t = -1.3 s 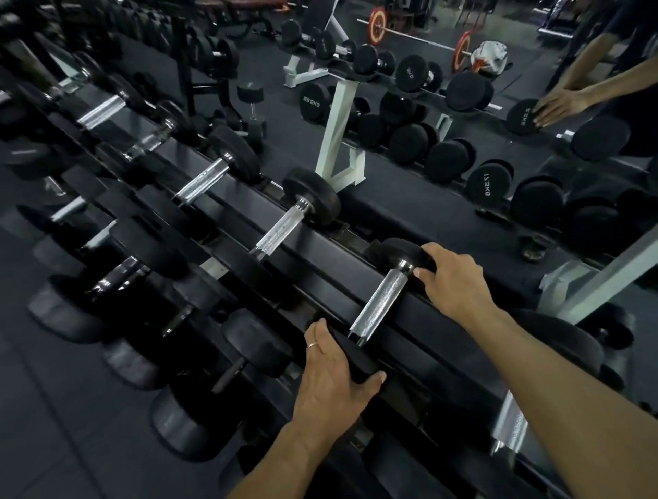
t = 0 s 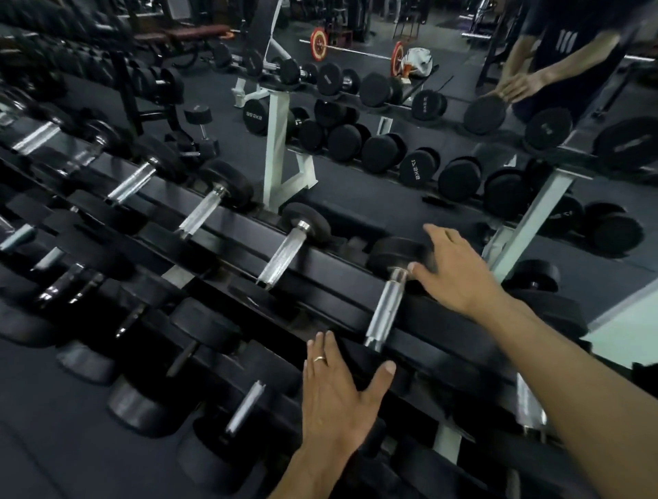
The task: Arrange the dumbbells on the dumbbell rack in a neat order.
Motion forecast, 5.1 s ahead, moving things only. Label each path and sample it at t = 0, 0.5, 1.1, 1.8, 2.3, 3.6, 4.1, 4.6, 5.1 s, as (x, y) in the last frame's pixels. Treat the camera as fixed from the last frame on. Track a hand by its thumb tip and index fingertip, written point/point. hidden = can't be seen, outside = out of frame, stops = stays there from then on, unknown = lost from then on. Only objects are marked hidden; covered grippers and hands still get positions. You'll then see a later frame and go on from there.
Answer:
black dumbbell with chrome handle: (529, 399) (529, 399) (529, 399) (529, 399) (539, 380) stops
left hand: (392, 361)/(322, 325) (416, 379)/(332, 328) (407, 383)/(334, 322) (452, 421)/(367, 354) (634, 480)/(487, 410) (607, 479)/(488, 386) outside/(634, 436) outside outside
right hand: (409, 265)/(425, 225) (409, 270)/(411, 250) (415, 274)/(418, 258) (461, 324)/(468, 281) (589, 344)/(592, 290) (577, 338)/(580, 316) outside outside outside

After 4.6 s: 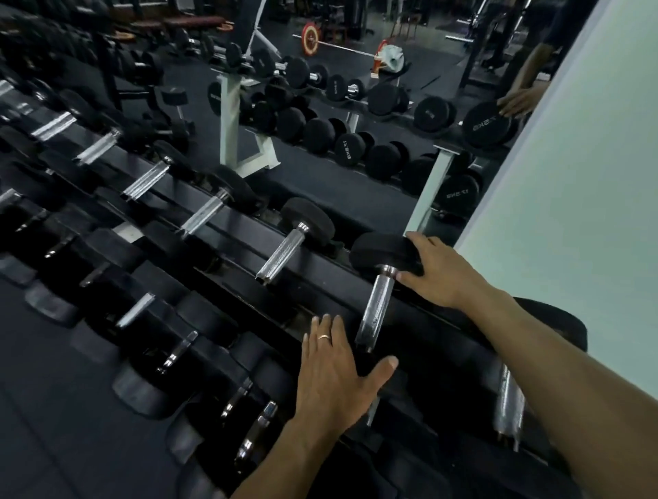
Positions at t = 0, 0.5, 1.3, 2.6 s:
large black dumbbell with chrome handle: (376, 309) (379, 310) (384, 313) (440, 337)
black dumbbell with chrome handle: (510, 399) (510, 399) (510, 399) (541, 401)
left hand: (392, 352)/(332, 306) (406, 372)/(319, 315) (397, 371)/(324, 310) (599, 495)/(460, 410)
right hand: (394, 274)/(405, 232) (400, 266)/(403, 236) (409, 280)/(421, 245) (561, 342)/(548, 309)

